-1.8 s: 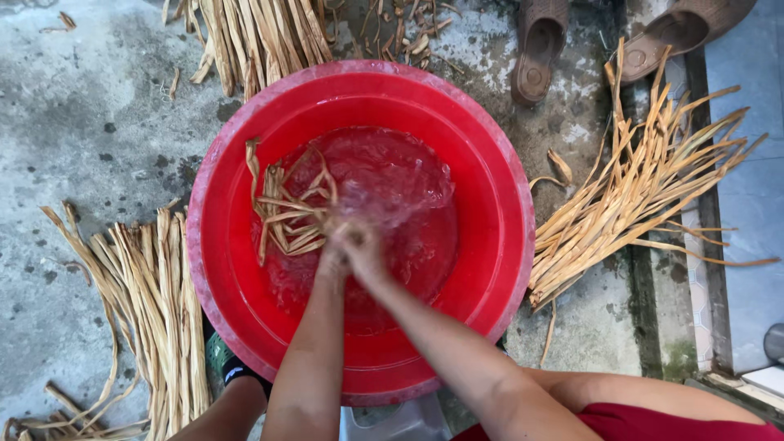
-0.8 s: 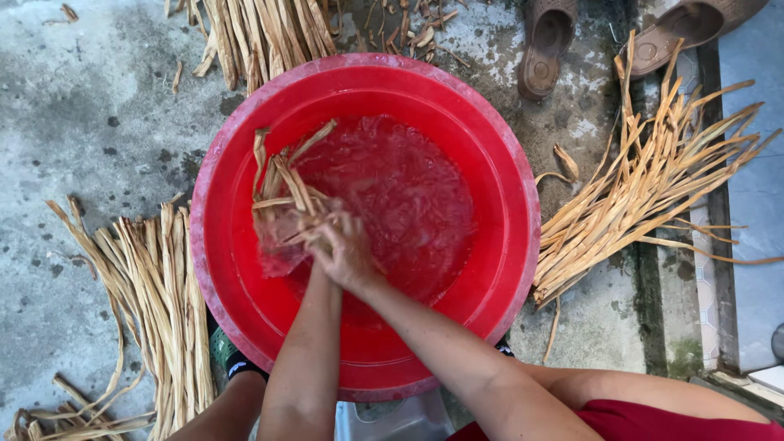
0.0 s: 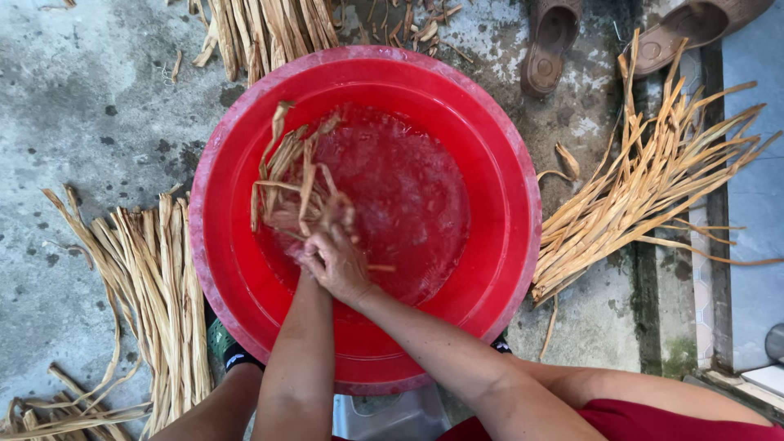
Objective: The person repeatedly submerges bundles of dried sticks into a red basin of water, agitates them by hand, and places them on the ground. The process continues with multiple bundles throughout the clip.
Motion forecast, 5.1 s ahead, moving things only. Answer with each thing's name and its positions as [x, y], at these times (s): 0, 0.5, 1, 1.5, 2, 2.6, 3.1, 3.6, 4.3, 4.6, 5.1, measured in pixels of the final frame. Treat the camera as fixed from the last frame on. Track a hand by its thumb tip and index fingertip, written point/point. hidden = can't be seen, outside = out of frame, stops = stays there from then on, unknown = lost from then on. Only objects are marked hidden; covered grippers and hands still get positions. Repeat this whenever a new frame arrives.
bundle of dried sticks: [300, 190] [345, 217] [323, 211] [325, 222] [350, 219] [394, 229] [336, 193] [334, 268] [369, 267] [376, 275] [351, 266]
left hand: [330, 199]/[349, 201] [361, 214]/[364, 219] [333, 195]/[338, 199] [337, 206]/[345, 216] [371, 221]/[374, 228] [384, 238]/[388, 242] [342, 200]/[357, 155] [426, 262]/[408, 212] [428, 278]/[428, 222] [443, 293]/[439, 221] [402, 298]/[397, 226]
right hand: [307, 257]/[316, 251] [422, 207]/[426, 211] [374, 206]/[385, 199] [434, 158]/[443, 153] [416, 181]/[412, 183] [378, 227]/[380, 231] [340, 234]/[349, 230] [503, 305]/[485, 224] [599, 190]/[592, 155] [525, 207]/[536, 157] outside

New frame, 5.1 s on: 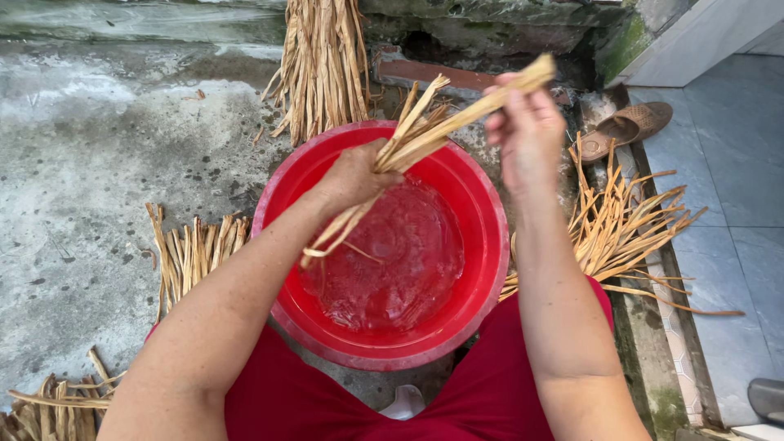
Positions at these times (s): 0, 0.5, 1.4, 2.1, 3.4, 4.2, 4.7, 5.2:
bundle of dried sticks: [380, 172] [267, 144] [384, 186] [388, 177] [446, 150] [373, 226] [388, 213] [468, 145]
single dried stick: [472, 113] [568, 132] hidden hidden hidden hidden hidden hidden
left hand: [402, 181]/[401, 161] [292, 130]/[289, 126] [402, 201]/[409, 166] [394, 199]/[395, 169] [389, 215]/[393, 199] [362, 266]/[360, 230] [396, 224]/[382, 183] [432, 181]/[430, 179]
right hand: [511, 89]/[502, 79] [746, 109]/[745, 100] [435, 127]/[438, 92] [452, 117]/[459, 103] [507, 91]/[495, 101] [421, 235]/[420, 236] [419, 184]/[427, 178] [534, 125]/[533, 122]

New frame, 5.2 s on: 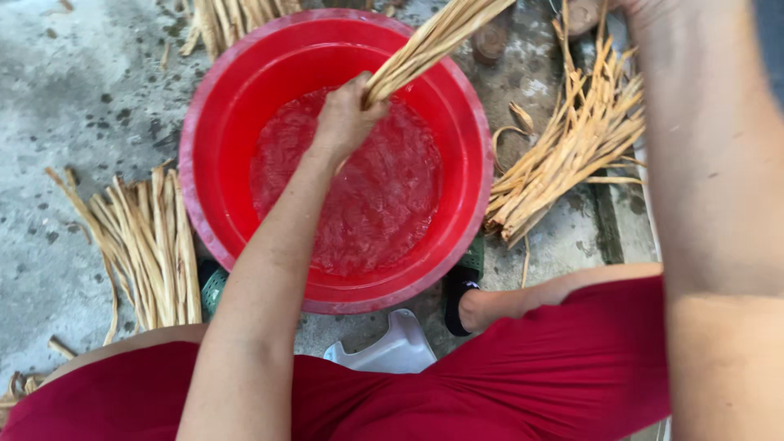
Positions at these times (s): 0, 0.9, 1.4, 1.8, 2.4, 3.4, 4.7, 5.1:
bundle of dried sticks: [423, 49] [589, 126] [567, 134] hidden hidden hidden hidden hidden
bundle of dried sticks: hidden hidden hidden hidden [139, 277] [80, 135] [351, 225] [361, 213]
left hand: [382, 106]/[378, 103] [313, 142]/[309, 132] [122, 152]/[117, 140] [119, 296]/[83, 295] [156, 305]/[131, 313] [123, 93]/[91, 57] [330, 153]/[342, 169] [327, 153]/[351, 156]
right hand: [518, 10]/[516, 4] [512, 184]/[512, 178] [514, 192]/[503, 160] [433, 106]/[413, 76] [274, 218]/[265, 205] [230, 167]/[218, 129] [349, 172]/[353, 167] [336, 126]/[350, 121]

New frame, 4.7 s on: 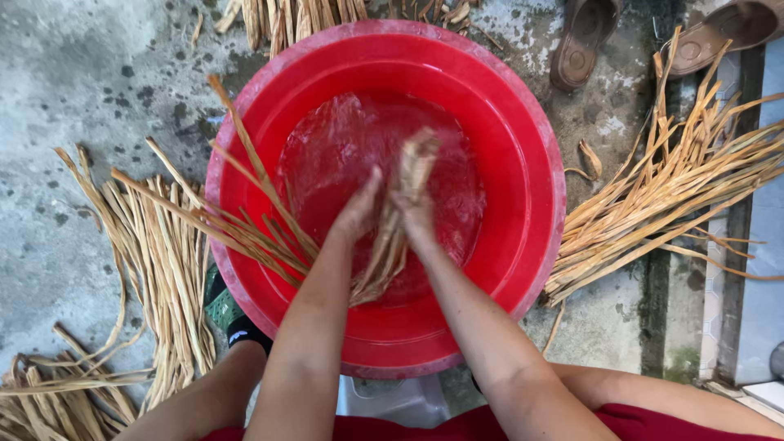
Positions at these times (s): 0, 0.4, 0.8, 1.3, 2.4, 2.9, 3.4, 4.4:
bundle of dried sticks: [386, 251] [402, 253] [409, 251] [385, 258] [402, 270] [390, 220] [405, 215] [423, 243]
left hand: [379, 170]/[387, 181] [377, 172]/[401, 172] [413, 184]/[420, 183] [382, 182]/[402, 176] [427, 239]/[423, 214] [385, 187]/[386, 187] [392, 169]/[415, 172] [452, 242]/[445, 244]
right hand: [395, 192]/[400, 183] [397, 156]/[412, 143] [427, 170]/[429, 181] [353, 190]/[379, 154] [407, 186]/[414, 183] [424, 176]/[421, 176] [414, 173]/[423, 169] [428, 198]/[423, 193]

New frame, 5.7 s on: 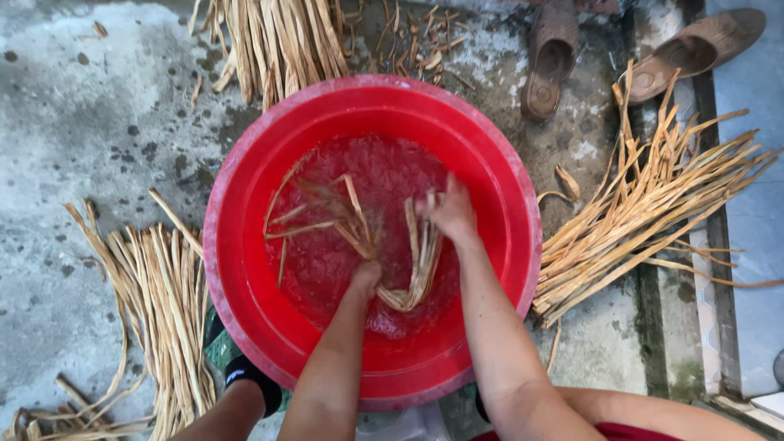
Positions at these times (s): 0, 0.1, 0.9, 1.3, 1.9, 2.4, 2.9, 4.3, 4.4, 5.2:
bundle of dried sticks: [380, 276] [382, 276] [385, 273] [421, 273] [341, 255] [408, 265] [328, 227] [359, 218] [353, 220] [377, 194]
left hand: [386, 258]/[394, 259] [388, 255]/[393, 259] [402, 265]/[402, 271] [431, 283]/[419, 287] [350, 247]/[352, 250] [415, 274]/[414, 265] [334, 182]/[329, 184] [402, 279]/[397, 271] [404, 286]/[400, 284] [372, 254]/[370, 263]
right hand: [422, 198]/[447, 171] [407, 186]/[432, 160] [433, 189]/[427, 195] [410, 214]/[407, 210] [416, 198]/[424, 195] [421, 197]/[417, 195] [342, 290]/[342, 280] [400, 278]/[397, 270] [393, 286]/[392, 281] [407, 249]/[415, 238]

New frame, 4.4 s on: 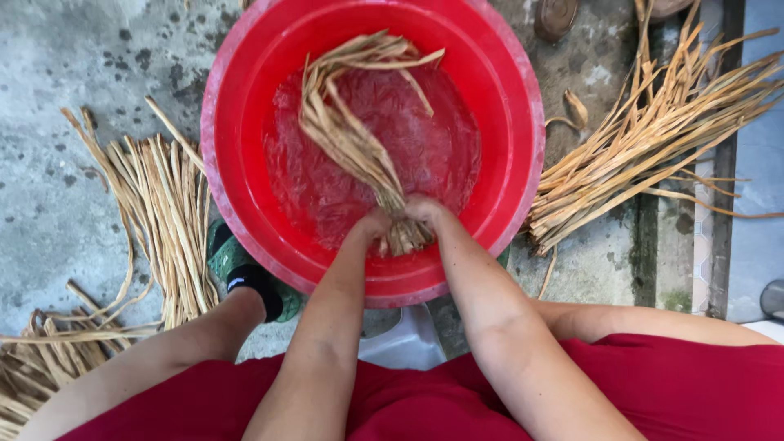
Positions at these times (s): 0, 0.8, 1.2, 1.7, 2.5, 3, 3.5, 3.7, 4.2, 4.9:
bundle of dried sticks: [355, 141] [380, 116] [332, 153] [375, 85] [374, 144] [567, 95] [755, 178] [676, 164] [651, 139] hidden
left hand: [404, 212]/[400, 212] [373, 178]/[371, 191] [344, 147]/[342, 142] [247, 126]/[278, 120] [403, 137]/[423, 137] [285, 11]/[294, 16] unknown
right hand: [393, 212]/[393, 209] [409, 176]/[417, 167] [391, 216]/[389, 214] [446, 122]/[444, 107] [478, 154]/[481, 156] [756, 197]/[741, 178] [661, 224]/[662, 218] [581, 207]/[579, 206] [568, 188]/[610, 192] [400, 108]/[390, 83]

